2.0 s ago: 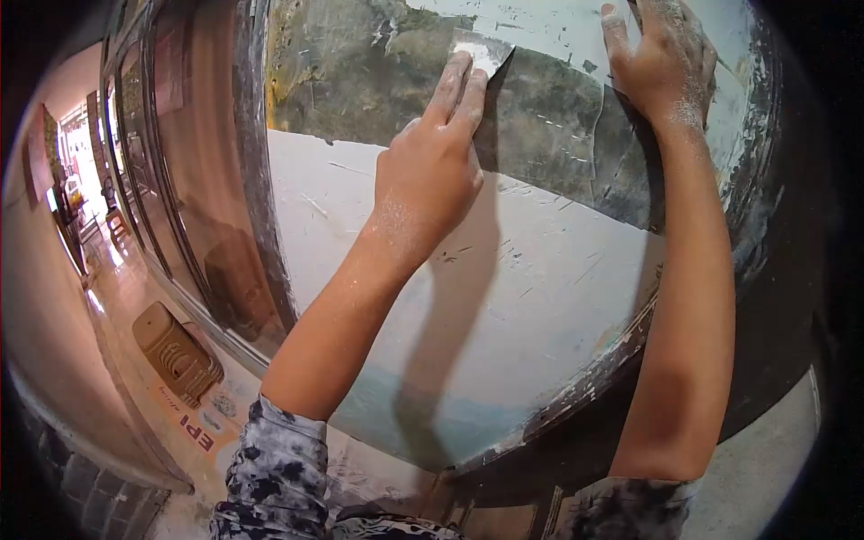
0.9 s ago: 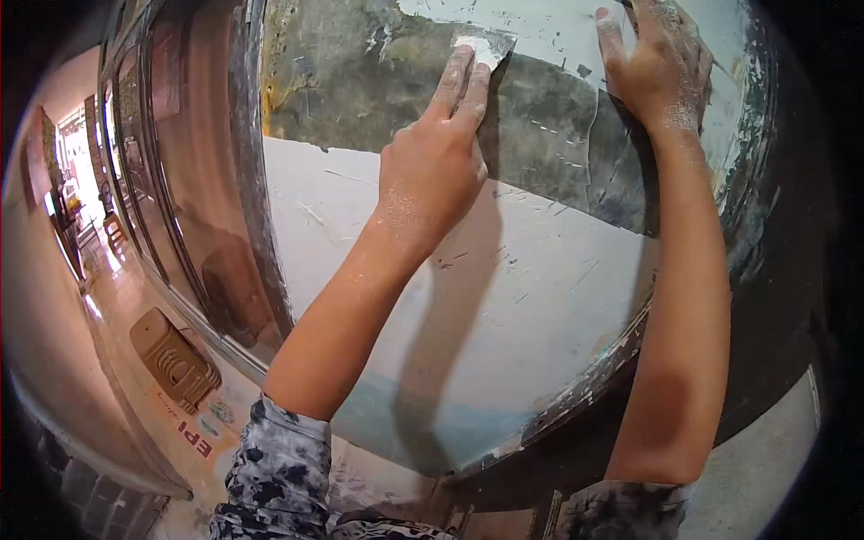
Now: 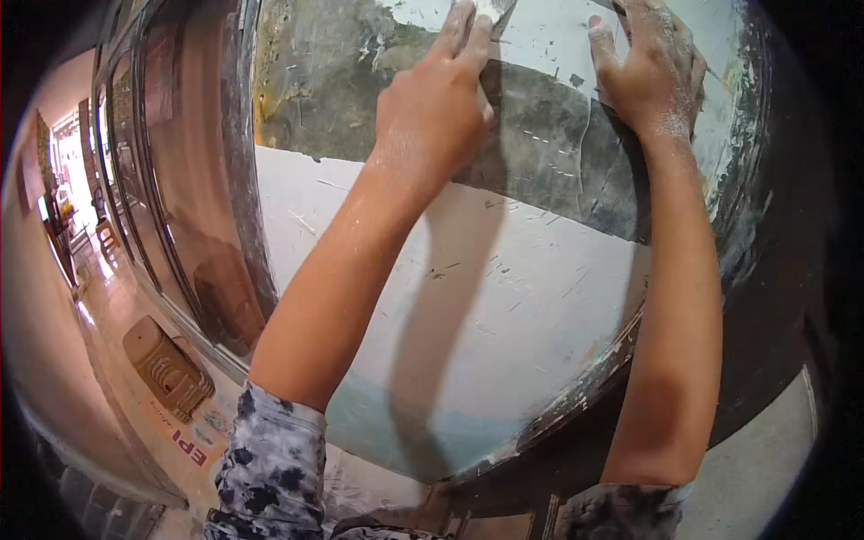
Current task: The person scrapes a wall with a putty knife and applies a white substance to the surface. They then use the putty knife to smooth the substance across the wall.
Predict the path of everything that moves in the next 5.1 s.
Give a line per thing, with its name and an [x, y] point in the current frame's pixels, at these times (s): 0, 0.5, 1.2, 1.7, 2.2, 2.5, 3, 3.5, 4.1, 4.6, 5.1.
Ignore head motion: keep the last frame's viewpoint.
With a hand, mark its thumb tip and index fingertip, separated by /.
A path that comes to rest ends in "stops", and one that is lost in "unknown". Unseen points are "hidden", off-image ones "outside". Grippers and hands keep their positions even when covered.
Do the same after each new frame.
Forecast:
putty knife with yellow handle: [475, 24] [459, 30] [400, 37] [384, 23] [386, 5] [392, 6] [414, 19] [437, 25] [464, 18] [507, 27] [534, 29]
left hand: [462, 96]/[459, 30] [449, 93]/[458, 34] [397, 80]/[412, 31] [376, 69]/[394, 19] [377, 57]/[393, 7] [383, 54]/[399, 8] [409, 64]/[424, 14] [432, 71]/[445, 18] [452, 75]/[466, 20] [499, 96]/[507, 29] [532, 91]/[535, 28]
right hand: [605, 26]/outside [605, 28]/outside [607, 24]/outside [600, 23]/outside [602, 23]/outside [601, 24]/outside [614, 33]/[630, 7] stops

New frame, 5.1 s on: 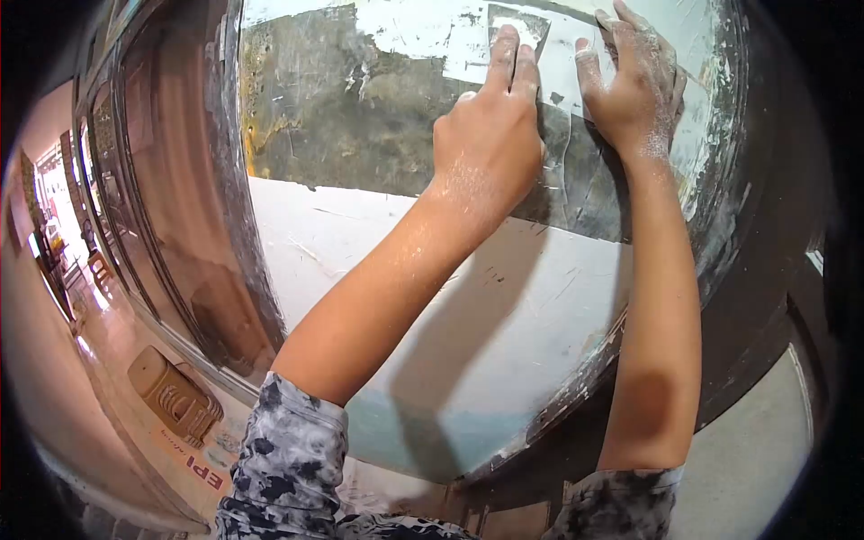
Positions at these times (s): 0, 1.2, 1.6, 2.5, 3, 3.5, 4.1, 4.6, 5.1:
putty knife with yellow handle: [514, 50] [544, 42] [620, 89] [584, 74] [571, 92] [543, 58] [535, 54] [520, 60] [551, 73]
left hand: [515, 112]/[515, 49] [548, 58]/[548, 29] [549, 84]/[540, 32] [383, 74]/[378, 23] [380, 78]/[374, 28] [377, 82]/[375, 30] [374, 83]/[370, 31] stops
right hand: [589, 48]/[608, 23] [546, 97]/[550, 64] [610, 137]/[622, 88] [579, 121]/[582, 89] [569, 136]/[574, 121] [538, 103]/[547, 94] [529, 89]/[538, 87] [515, 101]/[526, 84] [545, 106]/[560, 71]

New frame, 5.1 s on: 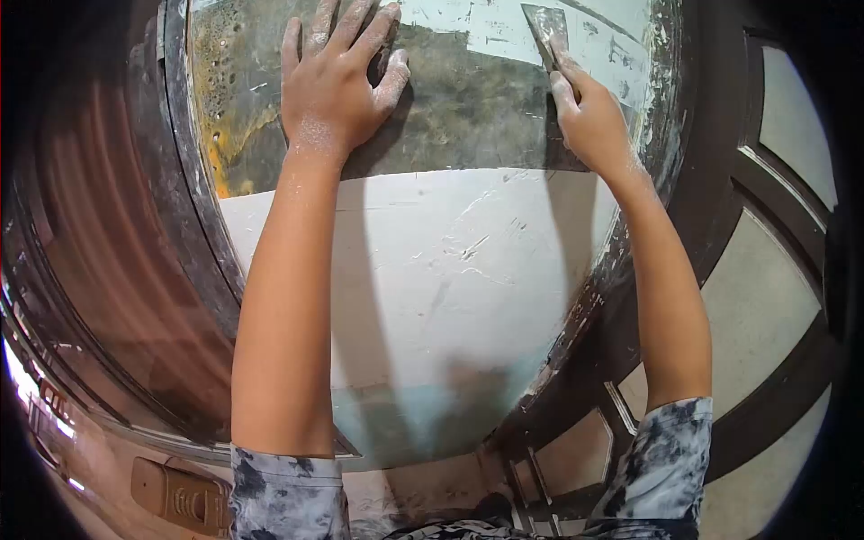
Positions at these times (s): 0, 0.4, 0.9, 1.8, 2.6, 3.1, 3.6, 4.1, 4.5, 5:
putty knife with yellow handle: [552, 47] [532, 53] [525, 31] [557, 43] [524, 39] [476, 53] [442, 49] [439, 23] [394, 43] [437, 59]
left hand: [392, 58]/[383, 6] [391, 57]/[384, 6] [390, 59]/[383, 7] [388, 57]/[380, 9] [391, 62]/[379, 11] [381, 62]/[385, 13] [348, 62]/[332, 3] [346, 62]/[330, 5] stops
right hand: [554, 74]/[555, 45] [535, 86]/[529, 69] [527, 69]/[523, 50] [539, 52]/[536, 53] [512, 46]/[514, 45] [462, 71]/[467, 58] [430, 72]/[434, 49] [416, 38]/[423, 18] [377, 61]/[392, 51] [435, 79]/[440, 36]

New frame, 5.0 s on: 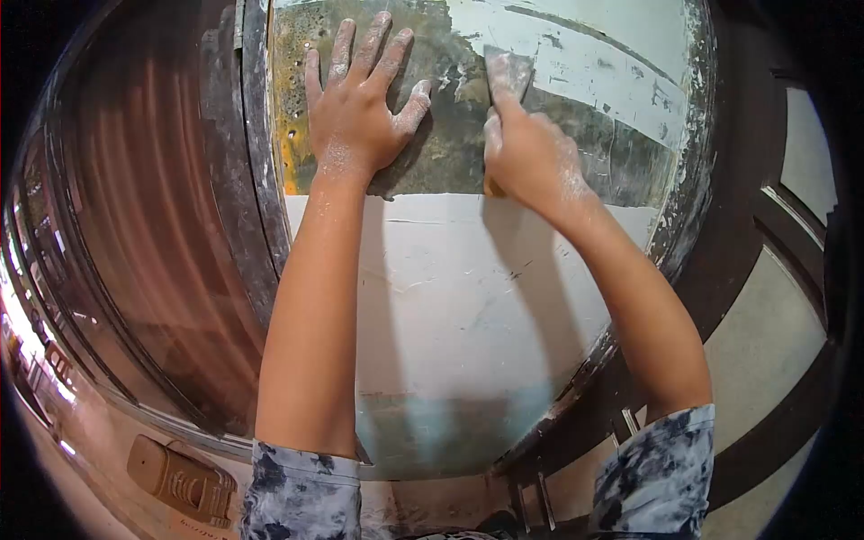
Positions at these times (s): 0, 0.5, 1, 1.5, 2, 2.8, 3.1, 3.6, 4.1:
putty knife with yellow handle: [506, 92] [583, 90] [605, 126] [628, 129] [651, 124] [618, 120] [616, 115] [596, 129] [619, 114]
left hand: [421, 85]/[410, 32] [421, 84]/[415, 30] [419, 84]/[415, 29] [509, 116]/[514, 57] [527, 119]/[537, 67] stops
right hand: [504, 111]/[508, 70] [565, 108]/[569, 63] [599, 149]/[600, 112] [613, 151]/[627, 118] [632, 141]/[642, 115] [606, 131]/[626, 100] [606, 125]/[620, 93] [583, 146]/[599, 109] [604, 121]/[621, 102]

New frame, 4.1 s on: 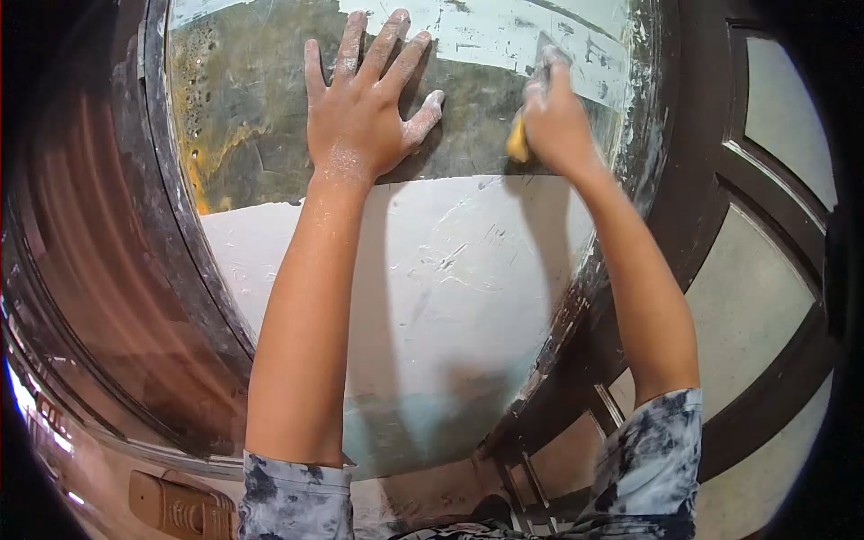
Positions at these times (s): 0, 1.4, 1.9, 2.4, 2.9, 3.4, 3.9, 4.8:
putty knife with yellow handle: [547, 76] [585, 90] [586, 109] [596, 97] [587, 121] [591, 87] [593, 124] [614, 90]
left hand: [431, 93]/[431, 36] [421, 97]/[422, 41] [416, 105]/[415, 48] [415, 102]/[416, 49] [411, 102]/[414, 50] stops
right hand: [529, 85]/[549, 62] [571, 104]/[587, 70] [586, 127]/[578, 87] [595, 125]/[593, 95] [585, 151]/[584, 135] [587, 127]/[588, 90] [586, 158]/[587, 134] [609, 118]/[609, 90]

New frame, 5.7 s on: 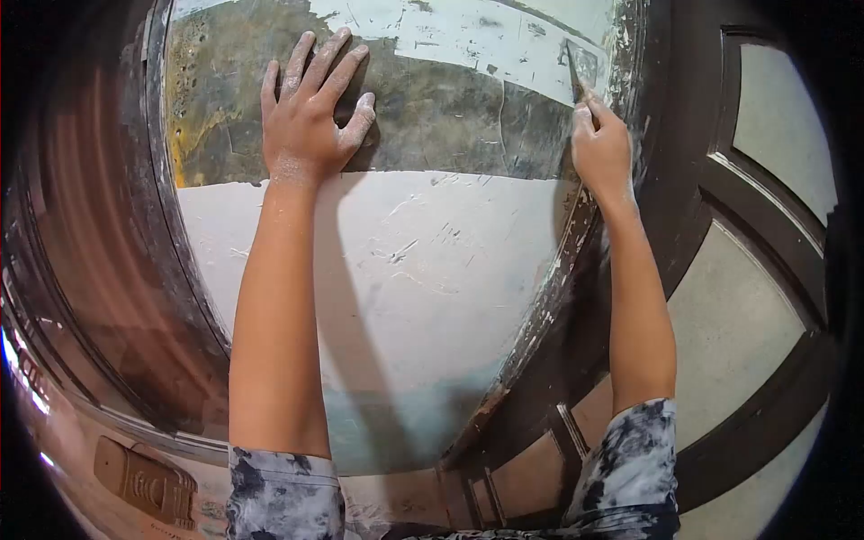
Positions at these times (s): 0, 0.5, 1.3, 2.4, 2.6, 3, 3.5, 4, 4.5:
putty knife with yellow handle: [585, 81] [569, 72] [530, 53] [473, 64] [472, 45] [463, 69] [450, 93] [404, 32] [390, 48]
left hand: [362, 96]/[365, 49] [362, 96]/[365, 47] [333, 78]/[336, 24] [328, 79]/[329, 28] unknown
right hand: [582, 105]/[581, 90] [564, 92]/[563, 78] [526, 81]/[528, 67] [467, 101]/[472, 71] [465, 86]/[470, 56] [460, 112]/[461, 73] [449, 136]/[443, 94] [411, 76]/[405, 39] [386, 87]/[391, 77]

